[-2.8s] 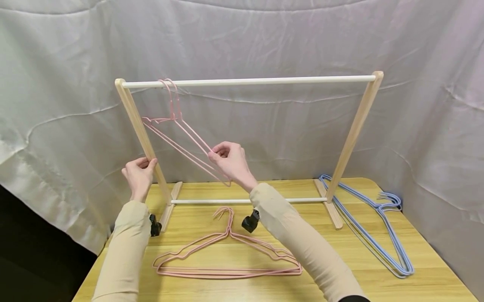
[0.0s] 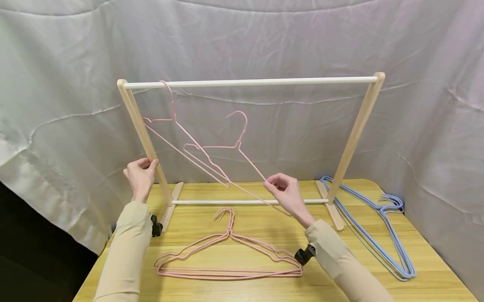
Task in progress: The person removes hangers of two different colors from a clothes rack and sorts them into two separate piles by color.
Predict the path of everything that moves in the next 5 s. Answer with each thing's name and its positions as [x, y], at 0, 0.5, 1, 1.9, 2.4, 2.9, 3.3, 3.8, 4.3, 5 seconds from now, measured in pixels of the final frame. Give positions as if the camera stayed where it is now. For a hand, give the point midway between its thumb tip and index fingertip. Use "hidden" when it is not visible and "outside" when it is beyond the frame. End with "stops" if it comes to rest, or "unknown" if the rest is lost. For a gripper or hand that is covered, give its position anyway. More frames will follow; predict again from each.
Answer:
pink wire hanger: [237, 168] [243, 193] [237, 212] [229, 246] [229, 252] stops
right hand: [266, 184] [274, 203] [272, 220] [266, 243] [267, 248] [265, 236] [246, 189] [208, 162] [204, 158] unknown

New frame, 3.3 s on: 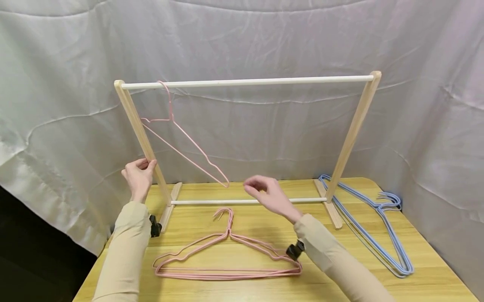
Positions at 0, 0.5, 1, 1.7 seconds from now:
right hand: [245, 188] [206, 162] [202, 158] unknown

